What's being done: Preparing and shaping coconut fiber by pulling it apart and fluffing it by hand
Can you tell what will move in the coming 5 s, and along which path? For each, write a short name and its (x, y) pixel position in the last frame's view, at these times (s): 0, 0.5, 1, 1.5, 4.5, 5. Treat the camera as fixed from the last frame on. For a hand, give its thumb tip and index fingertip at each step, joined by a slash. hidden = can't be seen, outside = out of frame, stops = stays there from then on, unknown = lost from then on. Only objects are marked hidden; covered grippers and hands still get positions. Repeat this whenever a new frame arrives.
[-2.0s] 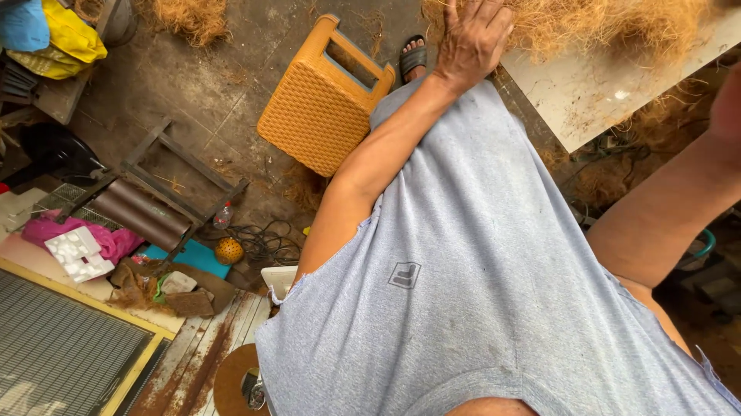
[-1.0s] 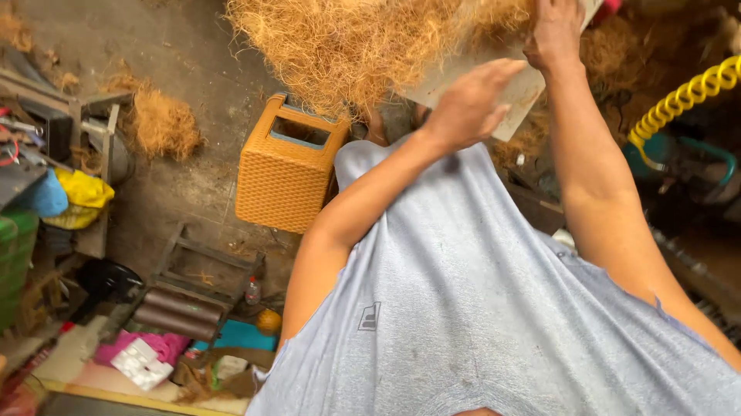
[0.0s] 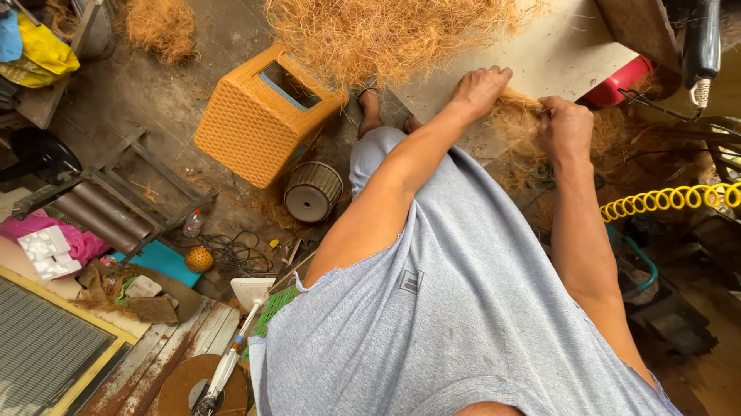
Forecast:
large fluffy mass of coconut fiber: (382, 35) (382, 35) (382, 35) (350, 51) (342, 35) (307, 22)
small clump of coconut fiber: (518, 110) (520, 81) (501, 84) stops
left hand: (485, 87)/(497, 82) (491, 100)/(509, 55) (420, 87)/(406, 73) (347, 54)/(343, 51) outside (418, 52)/outside
right hand: (541, 108)/(540, 98) (645, 99)/(650, 95) (432, 75)/(438, 82) (415, 41)/(420, 50) (439, 22)/(438, 17) unknown

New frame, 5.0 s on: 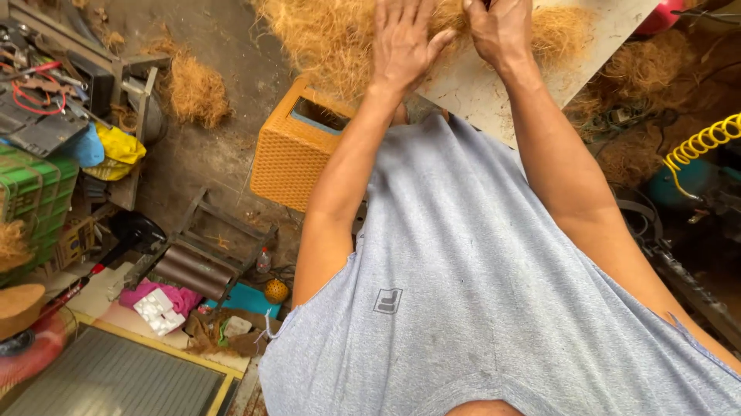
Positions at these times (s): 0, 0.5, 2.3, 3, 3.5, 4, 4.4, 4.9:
large fluffy mass of coconut fiber: (353, 40) (434, 55) (434, 55) (434, 55) (434, 55) (430, 85) (427, 80) (421, 75)
small clump of coconut fiber: (562, 35) (562, 35) (602, 27) (508, 47) (502, 47) (499, 54) (500, 55) hidden
left hand: (453, 33)/outside (503, 98)/(504, 53) (512, 70)/(507, 35) (495, 61)/(480, 62) (502, 66)/(496, 65) (491, 58)/(489, 58) (469, 75)/(469, 77) (463, 70)/(480, 34)

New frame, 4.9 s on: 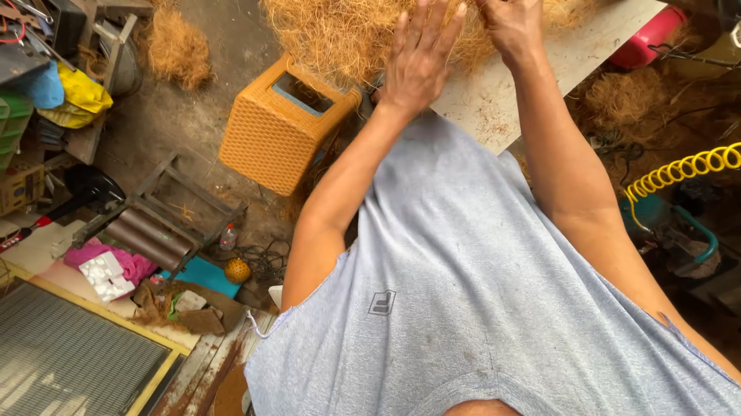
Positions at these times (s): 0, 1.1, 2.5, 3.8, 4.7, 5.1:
large fluffy mass of coconut fiber: (376, 35) (372, 23) (366, 61) (324, 89) stops
small clump of coconut fiber: hidden hidden hidden (500, 99) (483, 64) (486, 67)
left hand: (436, 55)/(454, 17) (386, 54)/(420, 14) (346, 43)/(347, 43) (469, 94)/(494, 74) (449, 78)/(451, 61) (483, 103)/(478, 65)
right hand: outside (490, 22)/(499, 23) (481, 70)/(493, 18) (497, 108)/(495, 89) (706, 33)/(695, 64) (486, 52)/(491, 51)

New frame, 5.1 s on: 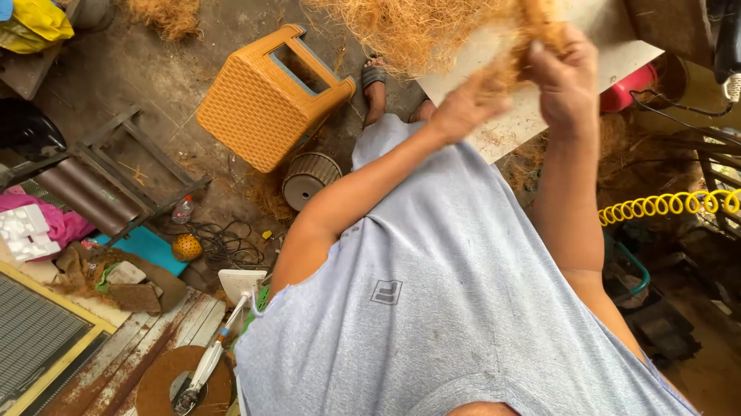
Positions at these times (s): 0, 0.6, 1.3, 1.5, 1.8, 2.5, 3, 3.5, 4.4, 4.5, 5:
large fluffy mass of coconut fiber: (411, 28) (411, 28) (411, 28) (389, 14) (390, 16) (404, 14) (402, 20) (401, 15) outside (396, 0) outside
small clump of coconut fiber: (515, 64) (542, 53) stops
left hand: (507, 98)/(505, 62) (421, 33)/(420, 28) (416, 31)/(402, 2) (388, 41)/(362, 22) (414, 57)/(399, 53) (425, 57)/(425, 54) (438, 62)/(434, 56) (426, 72)/(409, 78) (446, 30)/(444, 31) (447, 28)/(443, 32) (458, 31)/(451, 38)
right hand: (529, 43)/(534, 43) (473, 14)/(477, 24) (452, 32)/(473, 5) (465, 39)/outside (449, 44)/(473, 16) (460, 37)/(479, 17) (468, 36)/(482, 27) (490, 14)/(490, 16) (506, 9)/(514, 12) (512, 8)/(524, 6) (465, 25)/(473, 18)

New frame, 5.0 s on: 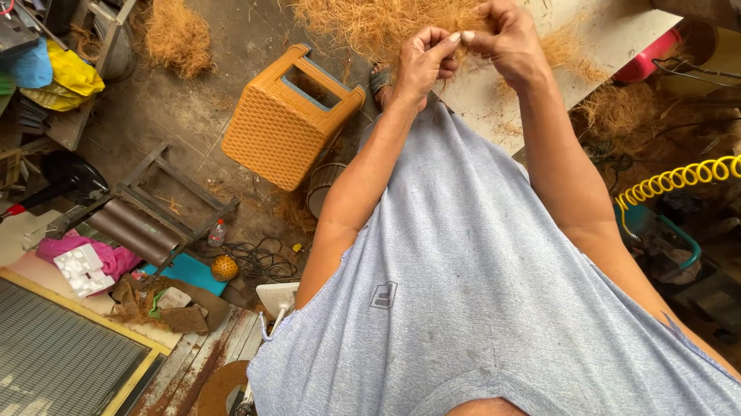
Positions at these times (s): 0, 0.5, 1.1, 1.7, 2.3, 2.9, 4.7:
large fluffy mass of coconut fiber: (394, 23) (393, 26) (391, 25) (388, 25) (395, 21) (399, 23) (421, 34)
left hand: (456, 34)/(451, 42) (451, 39)/(440, 45) (456, 43)/(444, 43) (433, 29)/(431, 40) (431, 28)/(430, 35) (449, 39)/(437, 27) (423, 66)/(423, 75)
right hand: (463, 29)/(470, 21) (479, 13)/(487, 7) (456, 27)/(467, 23) (468, 3)/outside (477, 9)/outside (483, 5)/(493, 1) unknown

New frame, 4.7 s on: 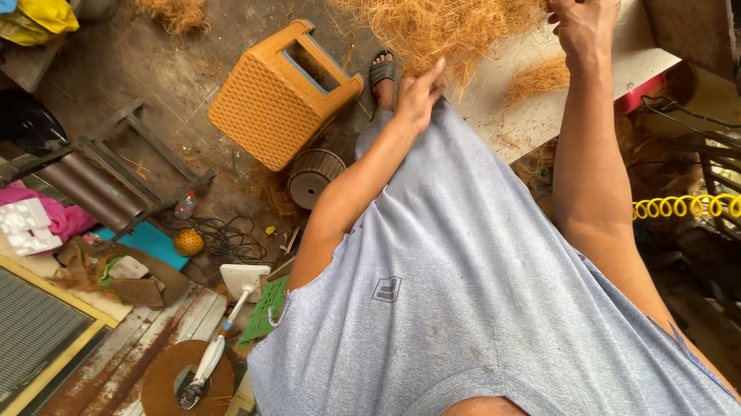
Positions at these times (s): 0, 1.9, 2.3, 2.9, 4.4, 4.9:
large fluffy mass of coconut fiber: (446, 32) (398, 31) (382, 33) (410, 21) (507, 63) (507, 63)
small clump of coconut fiber: (540, 79) (540, 79) (540, 79) (540, 79) (549, 118) (733, 73)
left hand: (443, 65)/(441, 75) (414, 34)/(405, 23) (395, 46)/(376, 38) (361, 46)/(321, 16) (513, 96)/(523, 98) (510, 71)/(498, 77)

